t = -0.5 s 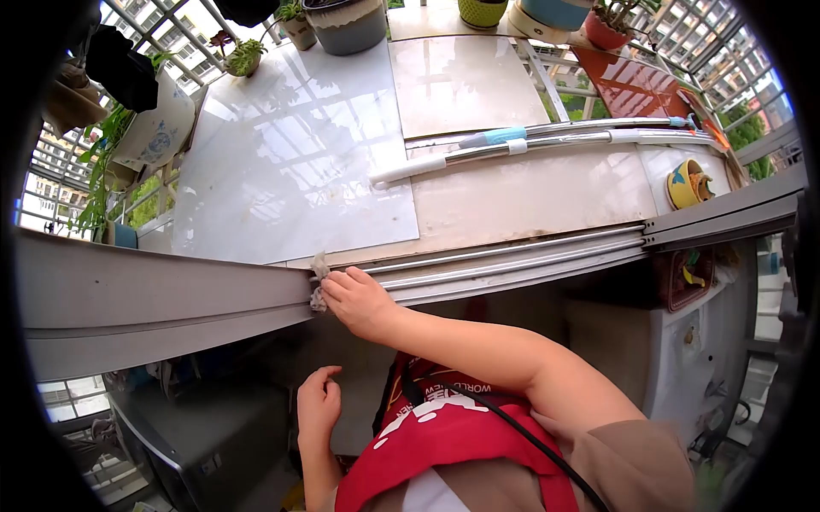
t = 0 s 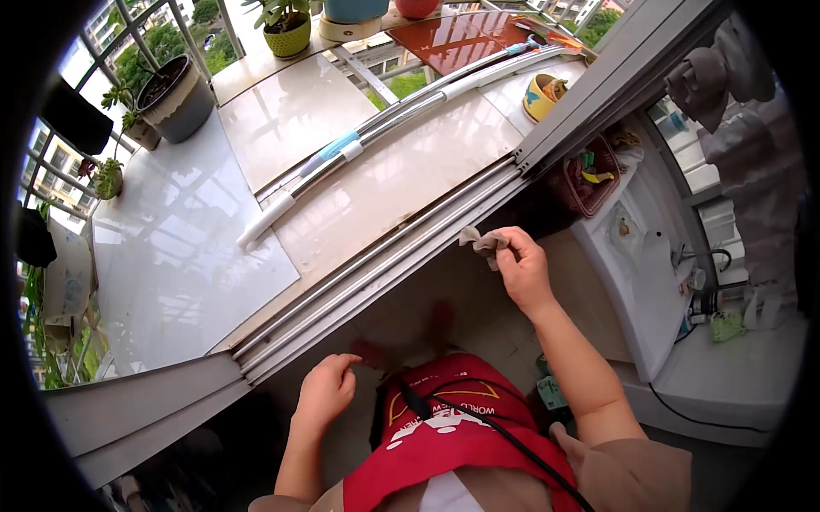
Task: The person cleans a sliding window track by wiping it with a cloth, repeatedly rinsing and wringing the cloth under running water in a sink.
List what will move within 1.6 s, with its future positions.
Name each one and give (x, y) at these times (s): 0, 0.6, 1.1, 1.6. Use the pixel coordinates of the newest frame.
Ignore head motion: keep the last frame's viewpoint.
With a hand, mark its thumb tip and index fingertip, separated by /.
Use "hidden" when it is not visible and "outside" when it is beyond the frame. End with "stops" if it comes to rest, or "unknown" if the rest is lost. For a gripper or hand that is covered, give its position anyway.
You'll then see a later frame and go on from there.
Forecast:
small grey cloth: (483, 243) (679, 301) (670, 248) (649, 287)
metal faucet handle: hidden (688, 245) (677, 242) (672, 252)
left hand: (352, 370)/(358, 360) (555, 306)/(549, 299) (577, 260)/(570, 255) (625, 235)/(620, 231)
right hand: (516, 249)/(507, 245) (687, 296)/(681, 294) (674, 241)/(677, 240) (657, 278)/(652, 277)

